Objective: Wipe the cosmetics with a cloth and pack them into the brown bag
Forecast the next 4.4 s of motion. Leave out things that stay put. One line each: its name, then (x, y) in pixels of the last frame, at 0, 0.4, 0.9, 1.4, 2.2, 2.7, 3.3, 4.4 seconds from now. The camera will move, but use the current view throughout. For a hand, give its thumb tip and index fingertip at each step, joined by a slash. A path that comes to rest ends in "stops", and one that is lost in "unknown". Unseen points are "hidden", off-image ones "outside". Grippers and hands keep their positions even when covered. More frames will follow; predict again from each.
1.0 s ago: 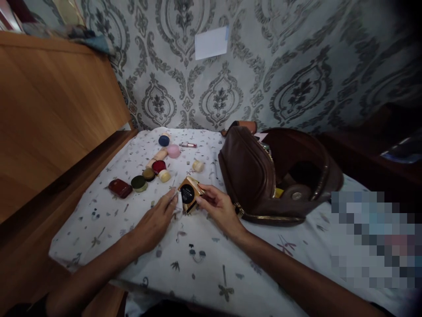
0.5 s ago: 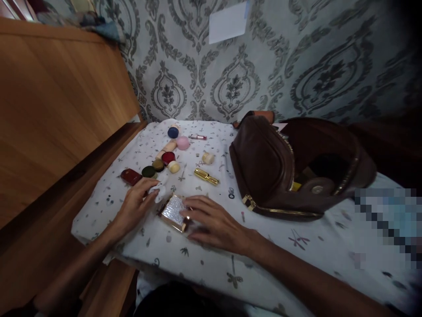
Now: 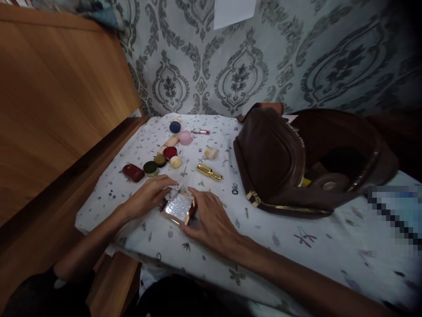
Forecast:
white wiping cloth: (174, 188) (161, 208) (183, 201) (196, 203) (163, 210) (171, 207) (175, 199) (194, 200)
square gold glittery cosmetic case: (179, 208) (179, 207) (186, 209) (194, 213) (180, 208) (184, 210) (183, 210) (221, 203)
left hand: (171, 189)/(180, 187) (160, 206)/(170, 201) (179, 200)/(189, 199) (185, 217)/(199, 223) (161, 208)/(172, 200) (165, 212)/(178, 204) (169, 202)/(182, 195) (203, 191)/(201, 174)
right hand: (181, 222)/(184, 187) (181, 225)/(188, 184) (179, 231)/(192, 175) (178, 227)/(193, 175) (179, 229)/(186, 184) (179, 232)/(185, 185) (183, 224)/(184, 184) (254, 199)/(235, 212)

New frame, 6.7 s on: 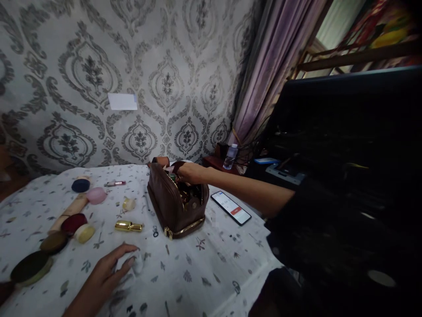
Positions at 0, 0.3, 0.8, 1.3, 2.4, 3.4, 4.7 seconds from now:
white wiping cloth: (134, 262) (134, 263) (133, 264) (131, 269) (132, 271) (131, 269) (111, 247)
left hand: (133, 259)/(138, 251) (134, 258)/(139, 252) (134, 261)/(140, 254) (133, 266)/(139, 255) (130, 270)/(137, 257) (132, 264)/(136, 254) (116, 241)/(122, 236)
right hand: (182, 182)/(179, 180) (195, 194)/(192, 187) (199, 196)/(192, 189) (197, 184)/(190, 185) (192, 186)/(191, 187) (191, 185)/(186, 183) (133, 247)/(126, 248)

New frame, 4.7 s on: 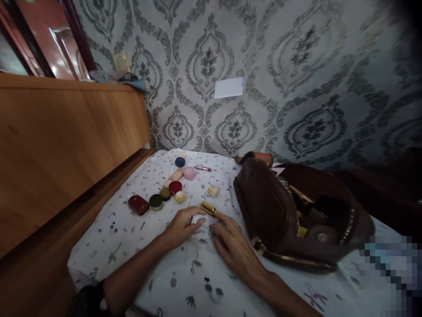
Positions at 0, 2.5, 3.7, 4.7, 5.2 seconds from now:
white wiping cloth: (200, 222) hidden (199, 230) (195, 235) (201, 237)
dark red bottle with white cap: (138, 204) (215, 249) (209, 236) (212, 241) (208, 243)
right hand: (217, 234)/(210, 230) (200, 264)/(199, 237) (212, 236)/(211, 233) (213, 248)/(213, 241) (210, 254)/(212, 240)

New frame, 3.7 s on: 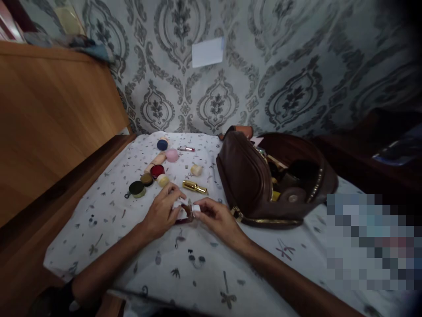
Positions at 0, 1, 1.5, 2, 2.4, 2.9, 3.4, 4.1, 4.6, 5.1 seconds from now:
white wiping cloth: (180, 209) (176, 214) (182, 215) (188, 217) (193, 218) (171, 212) (187, 220) (168, 218) (183, 214) (172, 212)
dark red bottle with white cap: (185, 214) (191, 218) (188, 220) (197, 220) (188, 214) (186, 217) (185, 214) (185, 219) (191, 222) (186, 222)
left hand: (178, 205)/(187, 200) (174, 214)/(181, 209) unknown
right hand: (192, 213)/(192, 211) (196, 223)/(195, 217) (193, 229)/(194, 216) (194, 228)/(194, 217) (196, 225)/(195, 217) (197, 224)/(193, 216) (196, 225)/(194, 219) (195, 226)/(194, 220) (193, 230)/(193, 219) (190, 228)/(191, 219)

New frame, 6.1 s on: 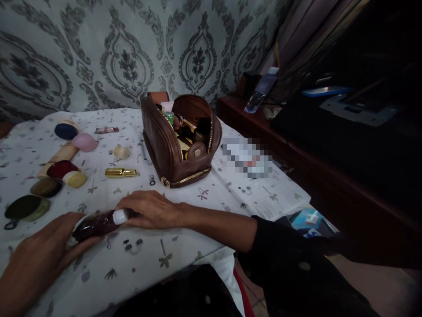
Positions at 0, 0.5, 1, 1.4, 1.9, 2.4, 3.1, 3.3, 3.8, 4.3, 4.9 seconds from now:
white wiping cloth: hidden hidden (103, 225) (80, 254) (83, 245) (104, 213) (69, 250) (58, 261) (106, 228) (81, 243) (93, 227)
dark red bottle with white cap: (97, 225) (94, 234) (106, 235) (98, 239) (96, 240) (110, 217) (94, 231) (90, 237) (91, 239) (92, 242) (115, 209)
right hand: (119, 227)/(116, 215) (117, 229)/(115, 218) (116, 235)/(110, 227) (114, 237)/(107, 229) (109, 235)/(104, 225) (111, 221)/(111, 210) (111, 223)/(112, 214) (109, 223)/(112, 211) (109, 230)/(112, 213) (102, 231)/(103, 207) (105, 227)/(110, 187)

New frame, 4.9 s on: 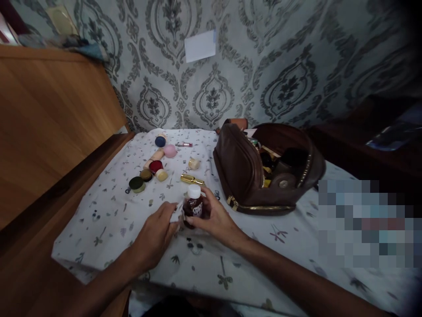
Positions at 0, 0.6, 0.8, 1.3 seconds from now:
white wiping cloth: (177, 214) (184, 200) (178, 203) (172, 216)
dark red bottle with white cap: (193, 208) (192, 217) stops
left hand: (176, 217)/(184, 210) (184, 199)/(184, 209) (180, 194)/(180, 202) (176, 197)/(178, 202)
right hand: (187, 218)/(191, 189) (182, 229)/(181, 202) (181, 231)/(180, 205) (182, 230)/(182, 209)

